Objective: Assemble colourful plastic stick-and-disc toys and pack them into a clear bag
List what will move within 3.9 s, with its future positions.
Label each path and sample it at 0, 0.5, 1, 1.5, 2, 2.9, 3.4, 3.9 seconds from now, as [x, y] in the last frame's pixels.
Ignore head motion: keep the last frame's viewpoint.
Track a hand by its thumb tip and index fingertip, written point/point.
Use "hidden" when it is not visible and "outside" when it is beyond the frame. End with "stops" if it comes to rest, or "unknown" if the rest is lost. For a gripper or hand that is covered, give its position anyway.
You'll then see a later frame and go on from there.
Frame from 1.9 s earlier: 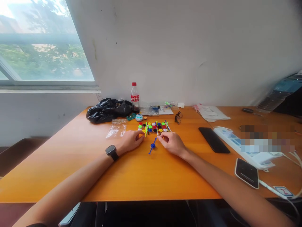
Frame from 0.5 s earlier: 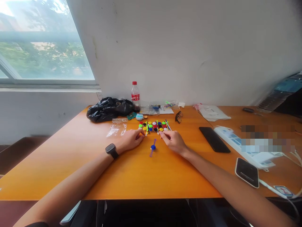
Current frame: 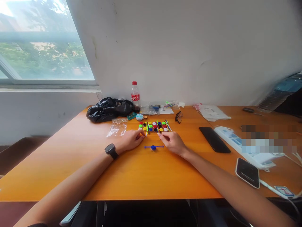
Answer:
green plastic stick: [147, 129] [147, 129] [147, 128] [147, 128] [147, 128] [153, 118] stops
left hand: [143, 137]/[144, 137] [143, 134]/[149, 132] [145, 136]/[150, 135] [147, 137]/[150, 136] [148, 138]/[150, 136] [149, 140]/[155, 127] [151, 143]/[157, 129] [150, 144]/[156, 128]
right hand: [158, 134]/[166, 143] [158, 135]/[165, 143] [158, 134]/[164, 143] [159, 134]/[163, 143] [158, 134]/[162, 143] [160, 133]/[157, 129] [160, 138]/[152, 128] [159, 139]/[152, 127]

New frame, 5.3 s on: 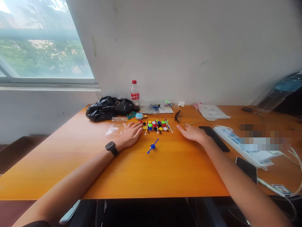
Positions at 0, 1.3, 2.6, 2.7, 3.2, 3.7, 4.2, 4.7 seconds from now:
blue stick-and-disc toy: [153, 146] [153, 146] [152, 137] [151, 136] [152, 135] [152, 135] hidden hidden
green plastic stick: [188, 124] [151, 145] [157, 138] [158, 138] [159, 130] [159, 127] [151, 141] [152, 139]
green plastic disc: hidden [137, 125] [141, 129] [143, 131] [154, 146] [152, 142] [153, 140] [152, 139]
left hand: [142, 129]/[145, 125] [137, 127]/[138, 126] [144, 130]/[143, 129] [147, 132]/[145, 131] [158, 150]/[157, 148] [156, 146]/[157, 142] [157, 145]/[157, 140] [154, 142]/[157, 139]
right hand: [177, 126]/[184, 125] [155, 141]/[153, 140] [161, 137]/[159, 138] [161, 136]/[160, 138] [164, 131]/[165, 135] [163, 130]/[162, 134] [156, 139]/[156, 141] [157, 141]/[156, 142]

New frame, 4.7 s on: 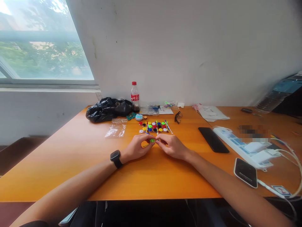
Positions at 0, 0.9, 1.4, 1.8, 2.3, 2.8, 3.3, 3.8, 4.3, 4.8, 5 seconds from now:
green plastic stick: [152, 141] [152, 140] [144, 130] [144, 131] [150, 135] [148, 129] [146, 130] [146, 129] [150, 138] [148, 132] [149, 135]
green plastic disc: [152, 141] [152, 139] [145, 129] [146, 129] [150, 134] [147, 129] [145, 130] [145, 129] [149, 136] [147, 133] [148, 134]
left hand: [154, 144]/[157, 140] [153, 139]/[155, 138] [145, 128]/[144, 127] [145, 129]/[144, 127] [150, 133]/[150, 133] [148, 132]/[146, 133] [144, 127]/[144, 130] [145, 129]/[144, 127] [149, 136]/[149, 135] [147, 132]/[146, 132] [148, 133]/[147, 133]
right hand: [157, 142]/[156, 143] [160, 138]/[156, 138] [157, 139]/[156, 139] [160, 142]/[156, 144] [160, 138]/[157, 127] [179, 120]/[177, 141] [172, 123]/[174, 141] [164, 130]/[163, 138] [159, 145]/[157, 130] [164, 137]/[169, 151] [162, 138]/[168, 152]

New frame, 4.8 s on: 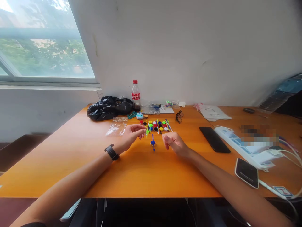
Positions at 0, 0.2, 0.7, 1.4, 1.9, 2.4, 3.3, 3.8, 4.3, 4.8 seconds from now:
green plastic stick: [148, 131] [149, 134] [147, 129] [144, 129] [150, 140] [151, 143] [149, 144] [149, 144] [149, 144] [148, 146]
green plastic disc: [148, 131] [148, 133] [147, 129] [145, 129] [151, 140] [151, 143] [150, 143] [150, 143] [150, 143] [162, 144]
left hand: [148, 131]/[147, 130] [149, 132]/[147, 132] [146, 130]/[145, 130] [147, 131]/[144, 127] [151, 143]/[156, 142] [149, 140]/[154, 136] [143, 133]/[144, 130] [143, 135]/[148, 128] [143, 134]/[145, 131] [141, 134]/[142, 134]
right hand: [164, 136]/[169, 150] [162, 137]/[168, 151] [162, 135]/[167, 150] [155, 146]/[154, 140] [155, 148]/[154, 146] [156, 144]/[154, 140] [156, 143]/[152, 138] [155, 144]/[152, 139] [156, 144]/[152, 139] [155, 152]/[149, 148]

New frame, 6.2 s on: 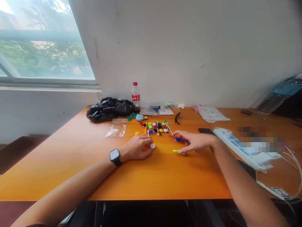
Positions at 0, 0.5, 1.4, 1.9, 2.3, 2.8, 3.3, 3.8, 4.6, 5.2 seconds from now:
blue stick-and-disc toy: [178, 139] [184, 137] [187, 129] stops
green plastic stick: [179, 151] [182, 139] [186, 132] stops
green plastic disc: [182, 143] [183, 139] [185, 132] stops
white plastic disc: [153, 146] [155, 152] [155, 153] [152, 145] [150, 140] [152, 143] stops
white plastic stick: [149, 134] [150, 136] [159, 149] [161, 140] [161, 145] [160, 142] [160, 140] [158, 139] [155, 140] [154, 141]
left hand: [153, 148]/[152, 148] [155, 155]/[157, 154] [155, 157]/[159, 154] [153, 148]/[156, 144] [151, 143]/[150, 143] [153, 146]/[155, 143] [152, 148]/[155, 148] [152, 147]/[154, 146] [151, 138]/[153, 139] [152, 143]/[152, 141]
right hand: [182, 153]/[173, 137] [183, 143]/[182, 139] [160, 148]/[157, 148] [163, 142]/[162, 146] [164, 143]/[163, 144] [165, 141]/[163, 144] [163, 140]/[162, 143] [162, 140]/[162, 143] [155, 141]/[153, 140] [157, 142]/[156, 143]

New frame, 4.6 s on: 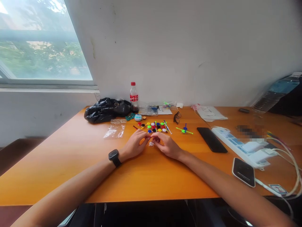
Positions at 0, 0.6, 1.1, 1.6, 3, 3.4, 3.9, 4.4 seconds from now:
left hand: [150, 138]/[152, 139] [151, 143]/[151, 141] [152, 144]/[151, 144] stops
right hand: [153, 141]/[152, 140] [156, 142]/[155, 143] stops

